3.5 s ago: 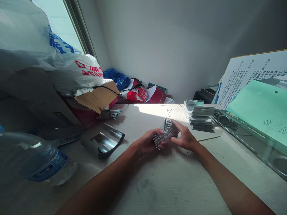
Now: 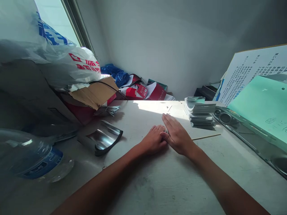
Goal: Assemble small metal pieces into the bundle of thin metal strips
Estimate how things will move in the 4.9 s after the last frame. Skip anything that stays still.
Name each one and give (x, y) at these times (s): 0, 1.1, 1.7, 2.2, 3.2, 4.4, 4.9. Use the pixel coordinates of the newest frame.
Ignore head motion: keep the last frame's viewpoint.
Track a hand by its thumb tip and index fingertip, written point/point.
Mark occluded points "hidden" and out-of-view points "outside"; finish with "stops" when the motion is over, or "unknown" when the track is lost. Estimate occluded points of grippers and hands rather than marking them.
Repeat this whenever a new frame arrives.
bundle of thin silver strips: (165, 133) (169, 136) (169, 136) (170, 137) (166, 133) (172, 124) (172, 124)
curved shiny foil sheet: (101, 137) (101, 137) (101, 137) (101, 137) (101, 137) (101, 137) (94, 139)
left hand: (167, 140)/(168, 132) (163, 142)/(166, 134) (163, 142)/(166, 134) (163, 142)/(166, 135) (164, 143)/(166, 132) (130, 127)/(128, 124) (117, 137)/(115, 131)
right hand: (159, 135)/(161, 119) (220, 121)/(229, 127) (221, 127)/(225, 130) (196, 115)/(196, 119) (165, 140)/(164, 128) (174, 127)/(176, 121) (173, 129)/(174, 118)

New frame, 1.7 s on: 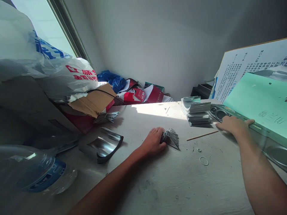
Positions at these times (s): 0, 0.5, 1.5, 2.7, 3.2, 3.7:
bundle of thin silver strips: (170, 137) (170, 138) (166, 135) (172, 125) stops
curved shiny foil sheet: (103, 145) (103, 145) (103, 145) (103, 145) (96, 146) hidden
left hand: (163, 144)/(166, 136) (164, 144)/(167, 136) (165, 144)/(166, 133) (131, 132)/(128, 128) (119, 142)/(116, 137) unknown
right hand: (219, 124)/(223, 126) (193, 115)/(194, 119) (165, 141)/(164, 129) (173, 128)/(174, 122) stops

